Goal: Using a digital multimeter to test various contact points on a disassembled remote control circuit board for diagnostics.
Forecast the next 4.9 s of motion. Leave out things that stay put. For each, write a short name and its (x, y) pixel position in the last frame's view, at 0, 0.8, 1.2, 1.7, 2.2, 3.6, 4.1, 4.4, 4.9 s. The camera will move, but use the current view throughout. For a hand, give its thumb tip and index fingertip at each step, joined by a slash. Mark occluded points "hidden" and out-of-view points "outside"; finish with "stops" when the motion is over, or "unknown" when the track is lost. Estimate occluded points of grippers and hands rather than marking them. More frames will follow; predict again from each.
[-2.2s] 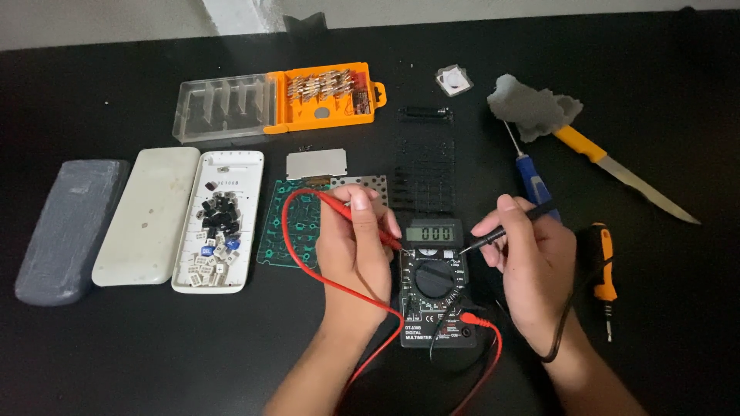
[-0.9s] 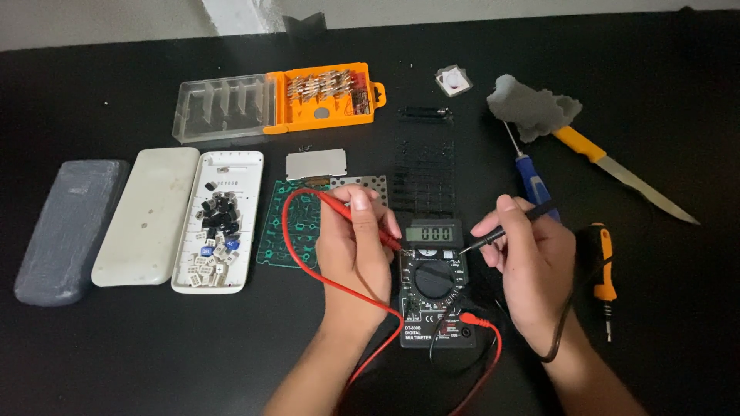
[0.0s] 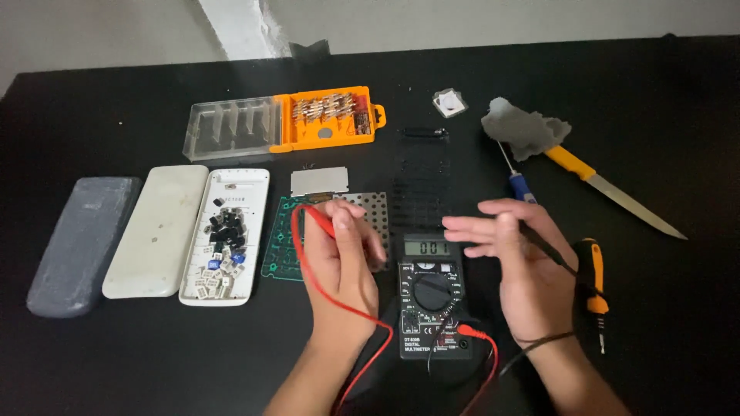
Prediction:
red multimeter probe: (331, 230) (385, 255) (386, 250) (387, 250) (392, 248) (350, 244) stops
black multimeter probe: (534, 238) (473, 316) (470, 313) (477, 318) (558, 278) (514, 248) (507, 247) stops
left hand: (339, 216)/(363, 219) (430, 265)/(426, 254) (427, 258)/(424, 263) (431, 259)/(421, 263) (435, 266)/(419, 254) (344, 216)/(375, 241) (343, 212)/(373, 233) stops
right hand: (506, 209)/(477, 210) (428, 305)/(442, 307) (422, 299)/(434, 299) (421, 299)/(466, 324) (495, 257)/(515, 260) (520, 223)/(486, 252) (503, 222)/(475, 253) (495, 222)/(467, 254) (495, 223)/(469, 252)

